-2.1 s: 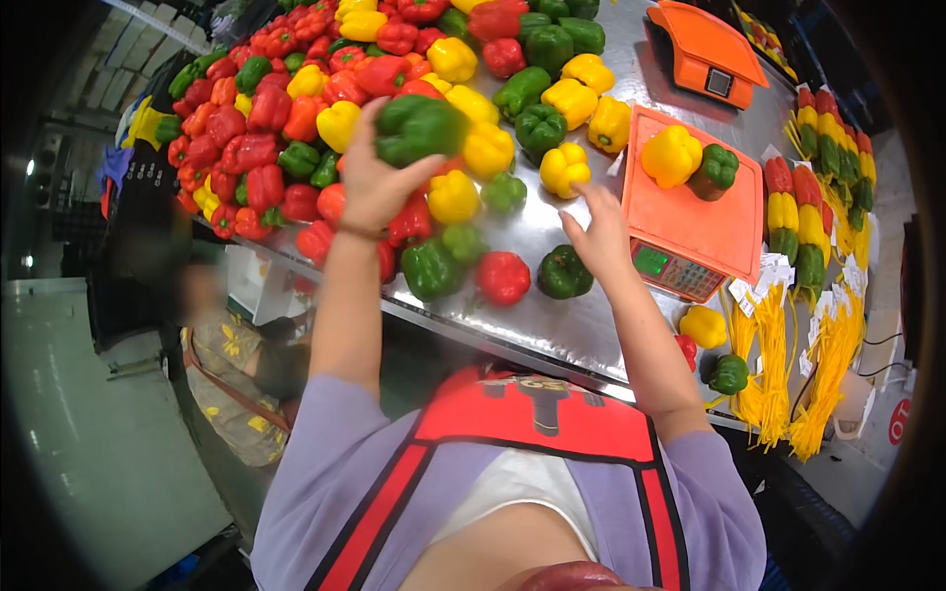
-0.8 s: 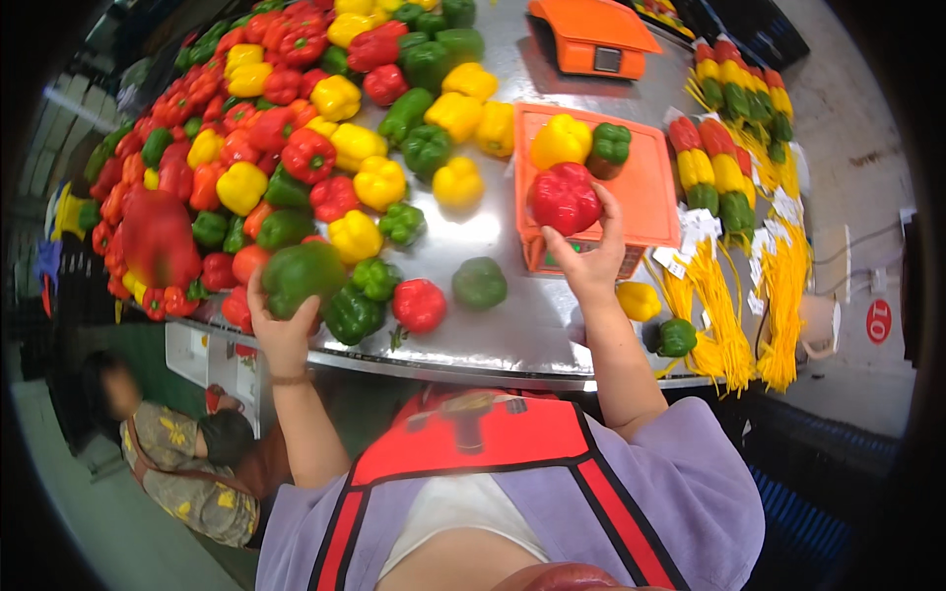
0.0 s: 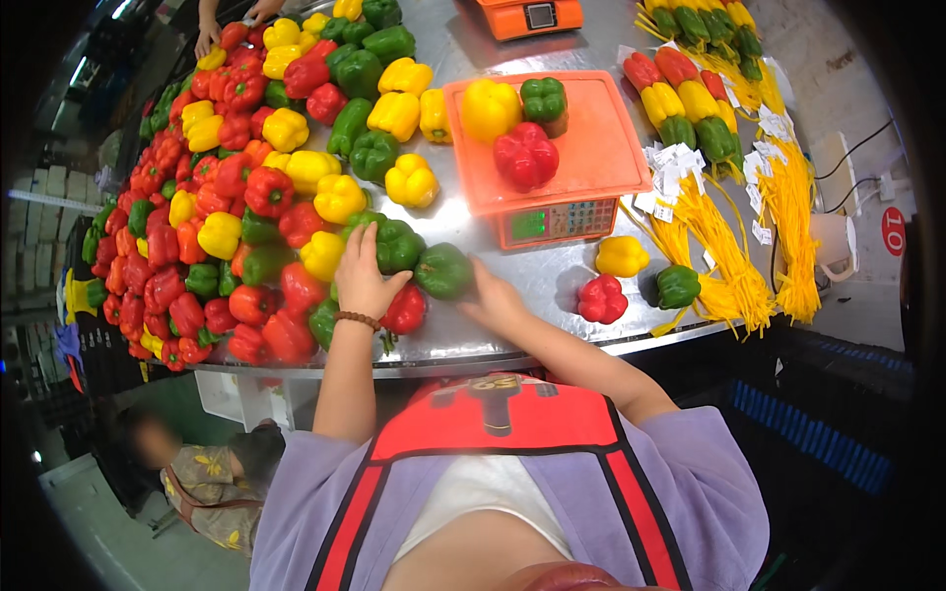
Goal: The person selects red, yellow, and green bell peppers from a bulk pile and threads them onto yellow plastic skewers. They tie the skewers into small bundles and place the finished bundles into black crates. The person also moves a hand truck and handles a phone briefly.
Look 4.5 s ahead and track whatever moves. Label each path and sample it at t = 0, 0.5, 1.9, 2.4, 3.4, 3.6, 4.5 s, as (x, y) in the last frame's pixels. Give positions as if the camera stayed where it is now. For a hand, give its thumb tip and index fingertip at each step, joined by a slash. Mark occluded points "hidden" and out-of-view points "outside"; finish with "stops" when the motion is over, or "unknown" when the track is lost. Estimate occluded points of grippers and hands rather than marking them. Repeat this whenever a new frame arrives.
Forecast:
large green bell pepper: (395, 245) (374, 250) (370, 268) stops
yellow bell pepper: (489, 109) (489, 109) (483, 144) (497, 264) (490, 271) stops
small green bell pepper: (542, 100) (542, 100) (550, 148) (542, 270) (531, 280) stops
red bell pepper: (525, 155) (525, 155) (515, 208) (517, 322) (506, 314) stops
dark green bell pepper: (443, 270) (419, 281) hidden (424, 283) (419, 276) (425, 286) (425, 286)
round red bell pepper: (402, 309) (402, 309) (402, 309) (402, 309) (393, 324) (386, 325) (381, 333)
large green bell pepper: (324, 322) (324, 322) (324, 322) (324, 322) (324, 322) (324, 322) (237, 317)
left hand: (403, 272)/(374, 225) (385, 257)/(362, 212) (496, 166)/(454, 133) (504, 288)/(470, 256) (410, 342)/(374, 309) (384, 352)/(359, 327) (229, 325)/(229, 314)
right hand: (464, 306)/(474, 252) (449, 295)/(450, 246) (534, 160)/(563, 138) (530, 290)/(563, 255) (409, 314)/(407, 307) (420, 383)/(416, 372) (411, 350)/(366, 319)

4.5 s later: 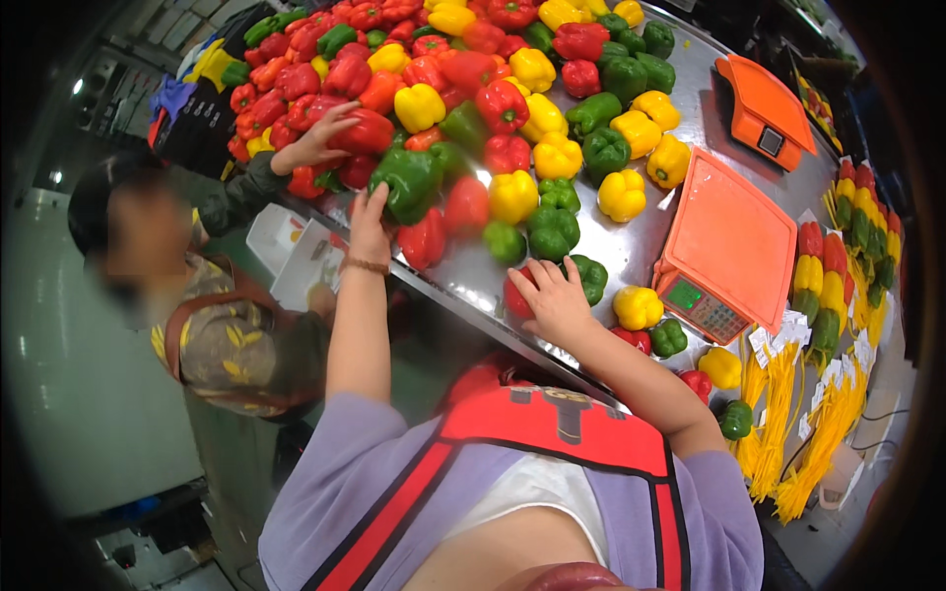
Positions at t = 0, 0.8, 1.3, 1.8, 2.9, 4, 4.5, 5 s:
dark green bell pepper: (585, 279) (585, 279) (585, 279) (576, 279) (595, 86) (568, 88) stops
round red bell pepper: (522, 293) (534, 121) (529, 128) stops
large green bell pepper: (405, 183) (470, 130) stops
red bell pepper: hidden hidden hidden hidden hidden (317, 66) (352, 69) (421, 90)
left hand: (386, 184)/(387, 175) (421, 181)/(416, 179) (425, 280)/(396, 240) (442, 253)/(408, 210) (399, 232)/(400, 220) (326, 71)/(288, 58) (300, 64)/(327, 58) (337, 123)/(323, 53)
right hand: (531, 324)/(518, 271) (551, 151)/(565, 101) (580, 184)/(603, 141) (569, 298)/(601, 252) (586, 90)/(626, 71) unknown

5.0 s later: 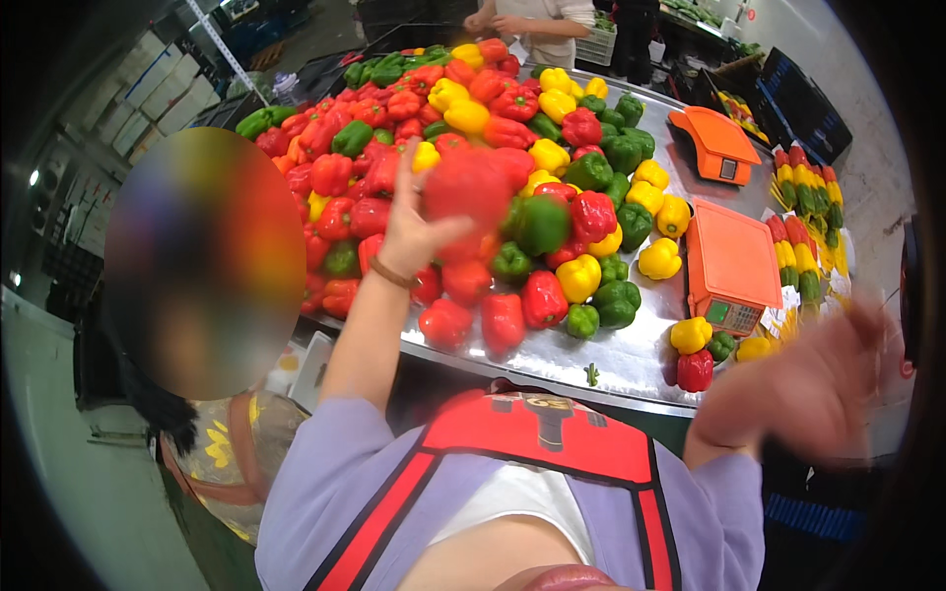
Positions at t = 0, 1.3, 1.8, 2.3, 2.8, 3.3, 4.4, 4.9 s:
round red bell pepper: (591, 216) (591, 216) (591, 216) (591, 216) (591, 216) (591, 216) (591, 216) (605, 187)
red bell pepper: (469, 189) (730, 241) stops
green bell pepper: hidden hidden (423, 207) (600, 266) (682, 257) (756, 251) stops
left hand: (472, 222)/(422, 143) (421, 231)/(429, 215) (429, 226)/(413, 194) (582, 259)/(594, 250) (604, 285)/(610, 293) (497, 393)/(482, 419) (502, 351)/(490, 331) (495, 347)/(480, 317)
right hand: (854, 413)/(891, 352) (659, 284)/(688, 264) (634, 320)/(650, 297) (595, 295)/(620, 247) (669, 276)/(704, 249) (762, 251)/(782, 247) (594, 307)/(598, 284) (606, 176)/(617, 174)

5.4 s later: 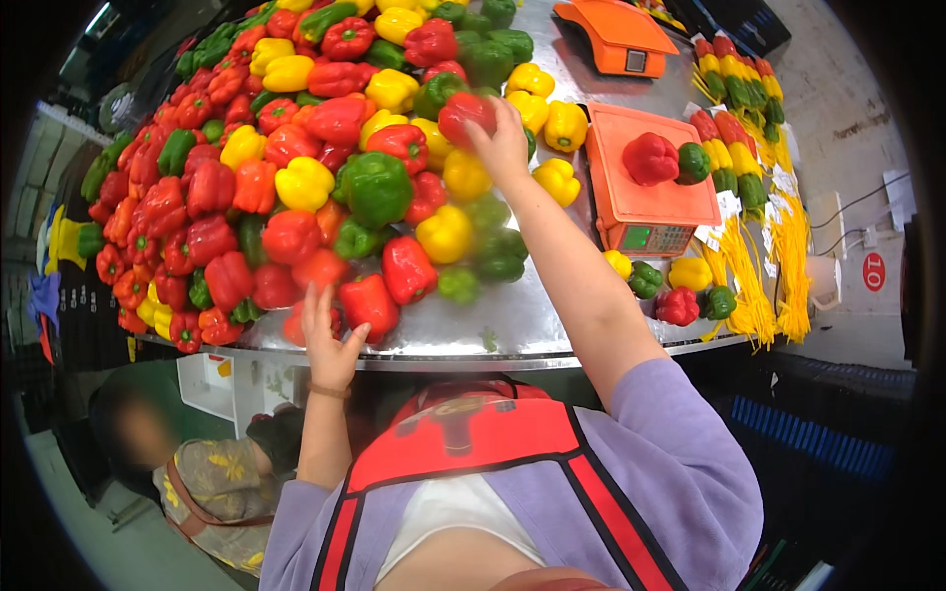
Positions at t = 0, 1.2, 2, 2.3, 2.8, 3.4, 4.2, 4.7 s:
yellow bell pepper: (556, 182) (546, 181) (676, 95) (664, 122) stops
left hand: (360, 322)/(347, 307) (373, 317)/(365, 305) (467, 392)/(471, 389) (463, 400)/(461, 397) (509, 397)/(508, 387) (511, 415)/(506, 409) (467, 506)/(457, 501) (355, 539)/(357, 526)
right hand: (469, 124)/(491, 98) (544, 185)/(568, 154) (667, 91)/(698, 77) (668, 101)/(693, 85) (531, 400)/(524, 404) (526, 376)/(518, 391) (465, 470)/(466, 470) (424, 448)/(422, 449)

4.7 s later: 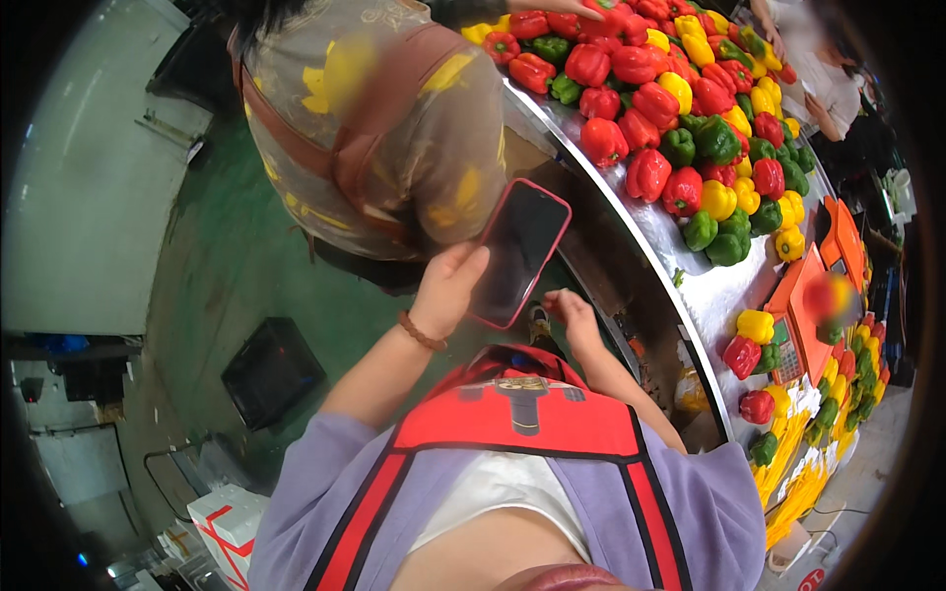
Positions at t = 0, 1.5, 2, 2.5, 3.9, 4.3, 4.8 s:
smartphone in red case: (517, 253) (624, 393) (660, 527) outside hidden hidden hidden
left hand: (485, 251)/(496, 249) (618, 346)/(654, 386) (687, 500)/(673, 535) outside (727, 385)/(743, 369) (740, 398)/(769, 381) (738, 355)/(760, 352)
right hand: (560, 293)/(547, 296) (605, 442)/(601, 424) (624, 550)/(629, 536) outside (738, 488)/(757, 486) (743, 453)/(768, 441) (750, 435)/(766, 420)

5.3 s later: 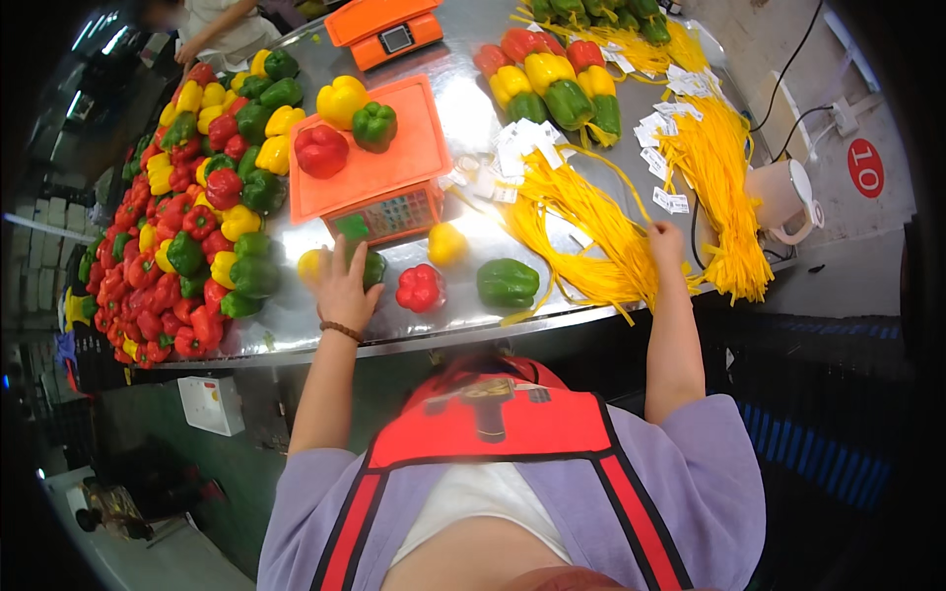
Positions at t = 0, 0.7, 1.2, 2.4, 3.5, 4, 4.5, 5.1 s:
yellow plastic mesh sleeve: (639, 199) (503, 308) (481, 317) (413, 401) (422, 392) (417, 394) (439, 394) (458, 370)
left hand: (377, 284)/(366, 245) (446, 363)/(467, 357) (477, 331)/(477, 322) (396, 400)/(391, 397) (397, 373)/(409, 374) (379, 362)/(392, 367) (419, 379)/(431, 385) (442, 378)/(450, 387)
right hand: (650, 222)/(655, 223) (586, 267)/(580, 256) (487, 321)/(489, 317) (440, 370)/(431, 373) (440, 379)/(437, 383) (441, 386)/(439, 388) (448, 386)/(443, 383) (481, 331)/(466, 337)

